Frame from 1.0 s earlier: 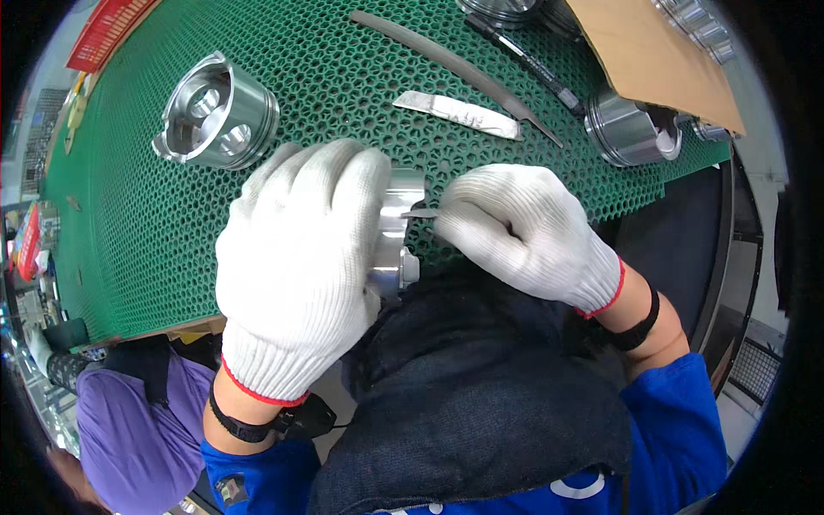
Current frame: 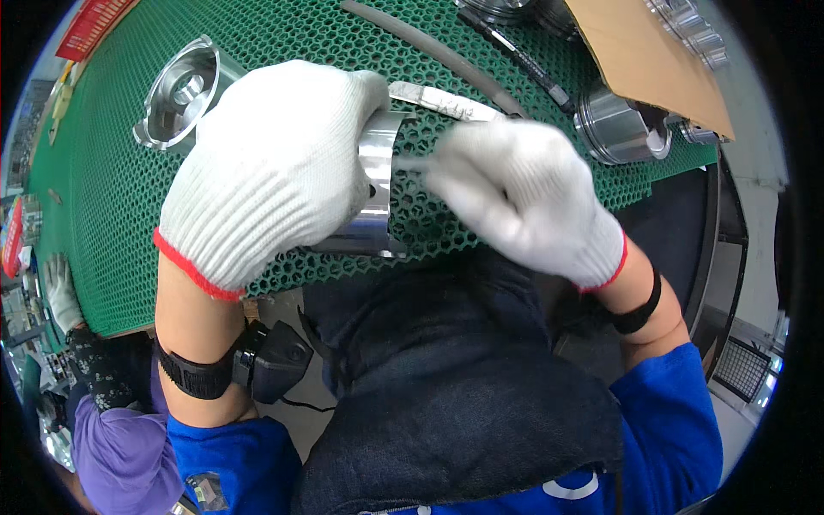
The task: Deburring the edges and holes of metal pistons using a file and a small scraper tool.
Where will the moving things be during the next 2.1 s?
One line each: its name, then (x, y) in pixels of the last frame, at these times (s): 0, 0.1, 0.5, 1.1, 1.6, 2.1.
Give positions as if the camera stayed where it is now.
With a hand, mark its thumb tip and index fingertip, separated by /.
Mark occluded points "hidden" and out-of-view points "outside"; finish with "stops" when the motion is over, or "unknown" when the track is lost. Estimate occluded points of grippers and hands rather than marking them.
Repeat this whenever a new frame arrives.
shiny metal piston: (362, 202) (367, 201) (354, 200) (283, 221) (389, 230) (381, 209)
small metal scraper: (415, 164) (416, 152) (427, 244) (442, 241) (455, 238) (421, 204)
left hand: (337, 148)/(362, 97) (340, 147)/(362, 101) (333, 143)/(360, 88) (239, 257)/(203, 216) (350, 240)/(377, 161) (369, 179)/(376, 126)
right hand: (427, 182)/(456, 179) (427, 169)/(453, 164) (454, 239)/(484, 217) (496, 260)/(481, 282) (468, 250)/(462, 257) (430, 220)/(447, 214)

